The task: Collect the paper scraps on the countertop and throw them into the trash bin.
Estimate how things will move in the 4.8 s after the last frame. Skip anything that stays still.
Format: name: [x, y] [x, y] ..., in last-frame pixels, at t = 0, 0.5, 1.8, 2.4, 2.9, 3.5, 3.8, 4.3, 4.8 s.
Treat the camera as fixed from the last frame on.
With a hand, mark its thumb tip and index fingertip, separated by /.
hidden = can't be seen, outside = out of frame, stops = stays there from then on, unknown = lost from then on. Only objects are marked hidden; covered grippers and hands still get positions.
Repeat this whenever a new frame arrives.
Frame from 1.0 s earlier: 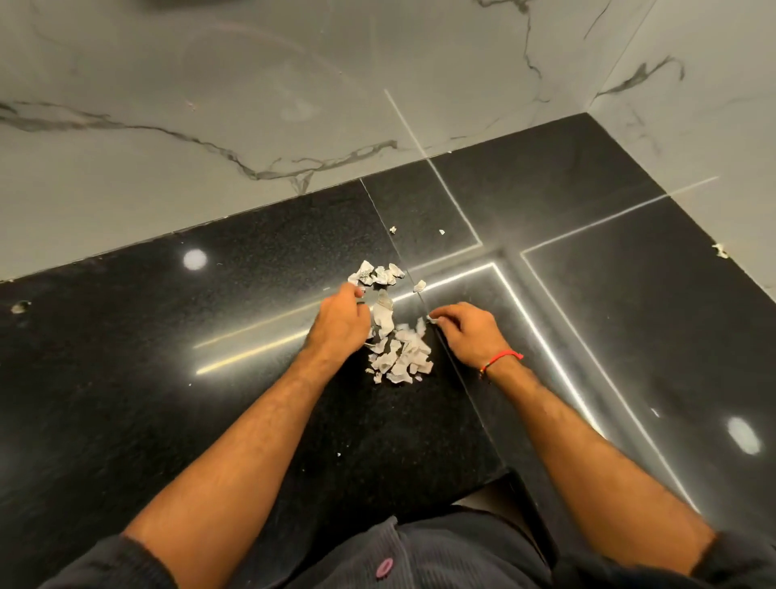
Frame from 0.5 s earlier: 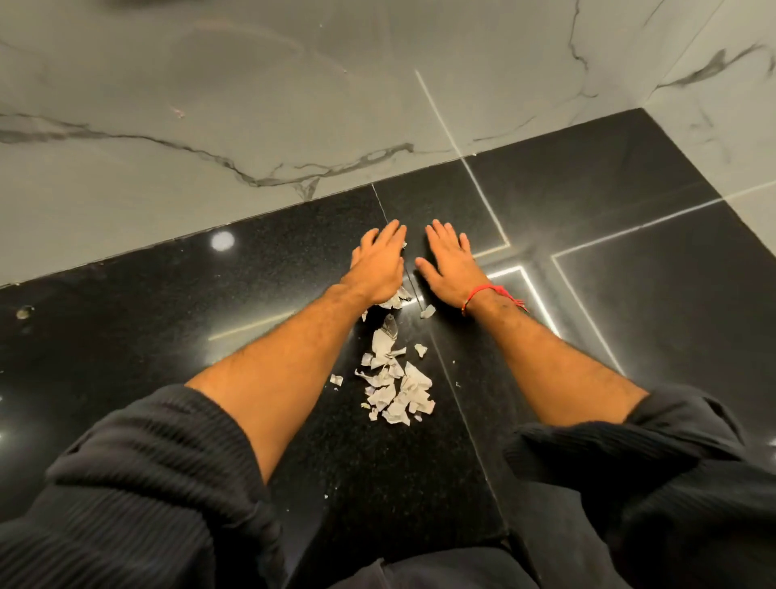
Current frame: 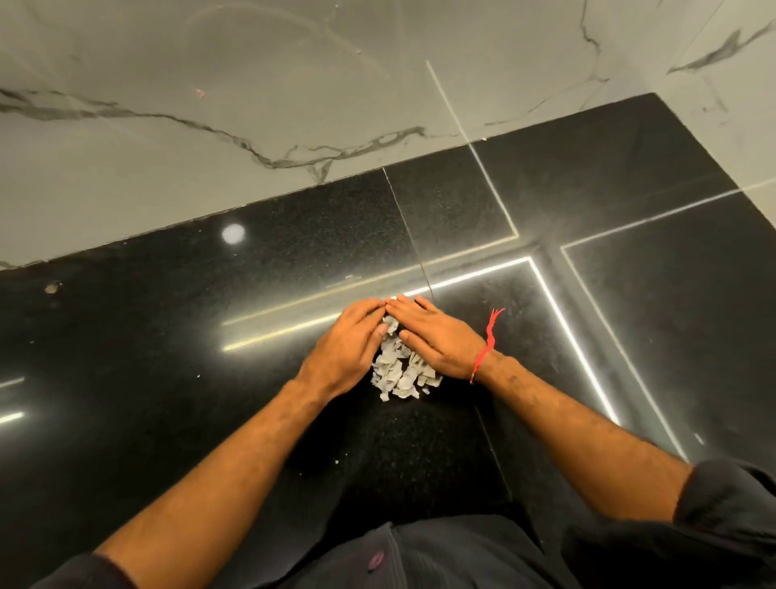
pile of white paper scraps: [401, 364] [397, 365] [341, 380] outside outside [258, 587] outside stops
left hand: [385, 327]/[388, 306] [386, 421]/[345, 315] [328, 400]/[336, 397] outside outside outside outside outside outside
right hand: [400, 333]/[388, 305] [420, 419]/[422, 306] [343, 387]/[336, 373] outside outside outside outside outside outside

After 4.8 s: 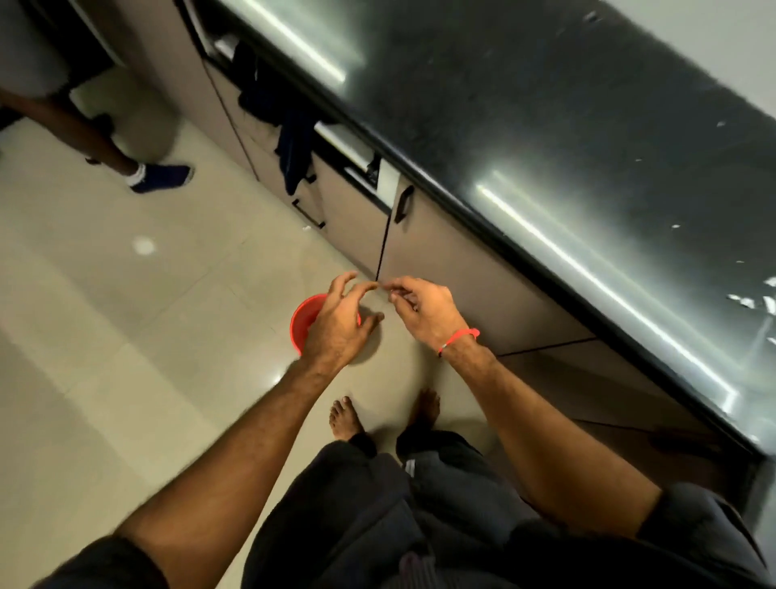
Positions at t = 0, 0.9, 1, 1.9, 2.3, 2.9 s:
small cluster of tiny paper bits: [757, 301] [757, 301] [757, 301] [738, 299] [730, 305] [689, 312]
left hand: [376, 317]/[375, 286] [714, 292]/[712, 249] [701, 276]/[679, 228] [718, 283]/[727, 273] [680, 291]/[670, 305] [650, 267]/[647, 262]
right hand: [394, 299]/[386, 289] outside outside [768, 304]/[748, 282] [755, 286]/[742, 269] [770, 283]/[739, 267]

